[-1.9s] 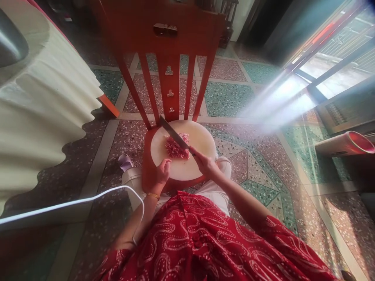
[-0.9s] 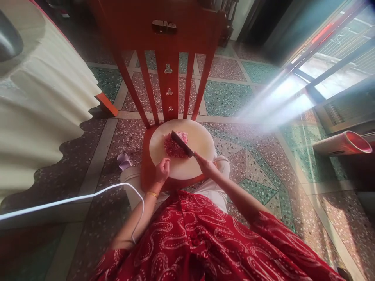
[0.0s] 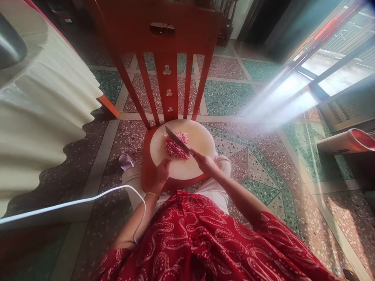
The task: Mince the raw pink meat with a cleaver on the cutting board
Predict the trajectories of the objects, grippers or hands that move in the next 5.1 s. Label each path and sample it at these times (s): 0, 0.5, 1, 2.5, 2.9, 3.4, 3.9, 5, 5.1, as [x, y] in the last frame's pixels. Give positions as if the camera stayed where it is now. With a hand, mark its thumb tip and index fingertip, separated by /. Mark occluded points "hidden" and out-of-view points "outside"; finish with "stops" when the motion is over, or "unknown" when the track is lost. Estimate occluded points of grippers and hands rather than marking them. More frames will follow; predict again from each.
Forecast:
steel meat cleaver: [180, 143] [173, 130] [176, 136] [169, 143] [169, 142] [171, 158] [192, 171] [183, 112] [179, 134]
left hand: [168, 163]/[170, 163] [167, 163]/[170, 162] [167, 165]/[170, 165] [172, 172]/[176, 173] [172, 172]/[175, 172] [172, 172]/[175, 172] [169, 179]/[172, 178] [171, 168]/[174, 168] [171, 168]/[174, 168]
right hand: [194, 158]/[190, 150] [193, 155]/[189, 144] [193, 156]/[189, 147] [188, 162]/[183, 153] [188, 162]/[184, 152] [187, 168]/[183, 160] [212, 173]/[211, 169] [197, 150]/[195, 137] [191, 154]/[188, 144]

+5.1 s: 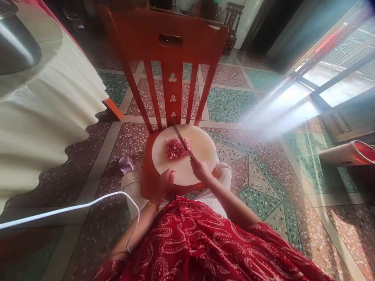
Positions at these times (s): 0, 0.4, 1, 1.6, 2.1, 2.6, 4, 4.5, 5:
steel meat cleaver: [182, 140] [177, 123] [181, 146] [177, 148] [176, 148] [172, 135] [188, 149] [188, 136] [187, 123]

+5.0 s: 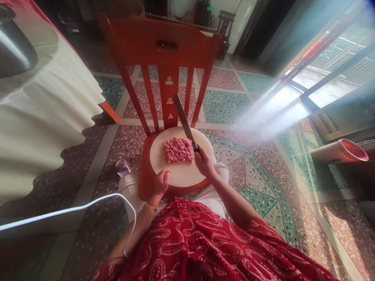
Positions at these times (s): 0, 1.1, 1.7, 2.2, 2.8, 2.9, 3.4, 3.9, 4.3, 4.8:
steel meat cleaver: [185, 124] [181, 133] [182, 148] [185, 134] [183, 125] [180, 149] [182, 149] [180, 129] [183, 129] [205, 144]
right hand: [195, 157]/[194, 149] [192, 157]/[194, 163] [188, 159]/[189, 166] [195, 154]/[195, 141] [191, 159]/[190, 146] [191, 164]/[188, 152] [191, 163]/[189, 151] [192, 159]/[191, 146] [194, 161]/[194, 148] [213, 157]/[212, 152]

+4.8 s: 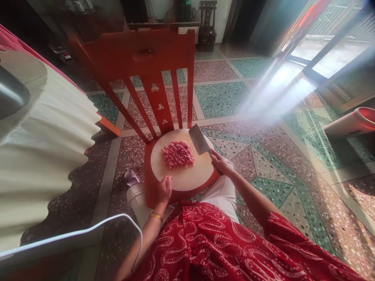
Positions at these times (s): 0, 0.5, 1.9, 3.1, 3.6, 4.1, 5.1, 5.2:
steel meat cleaver: [201, 143] [179, 141] [163, 130] [173, 140] [203, 165] [195, 161] [177, 154] [177, 151]
right hand: [211, 155]/[210, 149] [190, 146]/[187, 142] [186, 161]/[181, 149] [187, 162]/[183, 151] [210, 180]/[209, 174] unknown

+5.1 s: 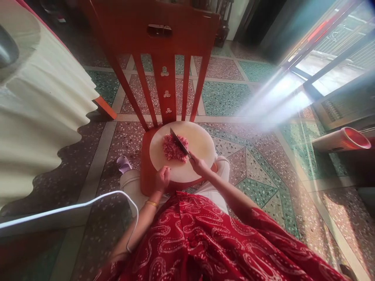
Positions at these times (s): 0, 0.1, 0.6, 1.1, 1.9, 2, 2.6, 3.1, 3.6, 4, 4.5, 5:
steel meat cleaver: [180, 144] [180, 142] [174, 127] [175, 133] [179, 140] [181, 149] [194, 128] [169, 134] [182, 150] [190, 117] [181, 119] [175, 147]
right hand: [191, 156]/[188, 147] [191, 157]/[187, 148] [191, 158]/[188, 146] [188, 160]/[185, 148] [193, 158]/[190, 152] [192, 160]/[189, 157] [208, 133]/[211, 139] [184, 130]/[187, 132] [201, 155]/[196, 150] [205, 153]/[203, 139] [193, 156]/[191, 143] [187, 162]/[183, 152]

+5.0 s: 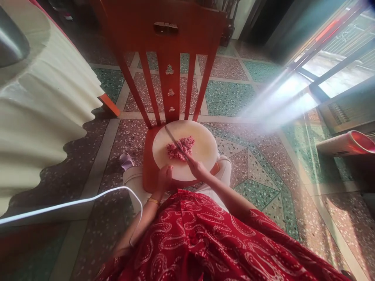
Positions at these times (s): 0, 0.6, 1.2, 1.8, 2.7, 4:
steel meat cleaver: [178, 145] [178, 139] [174, 153] [172, 153] [189, 148] [181, 122]
left hand: [170, 168]/[173, 169] [171, 167]/[173, 170] [165, 169]/[168, 170] [162, 170]/[165, 170] [182, 151]/[182, 157] [171, 165]/[173, 168]
right hand: [189, 161]/[185, 150] [189, 160]/[185, 150] [185, 166]/[182, 157] [184, 172]/[181, 161] [197, 164]/[193, 161] [198, 153]/[196, 141]

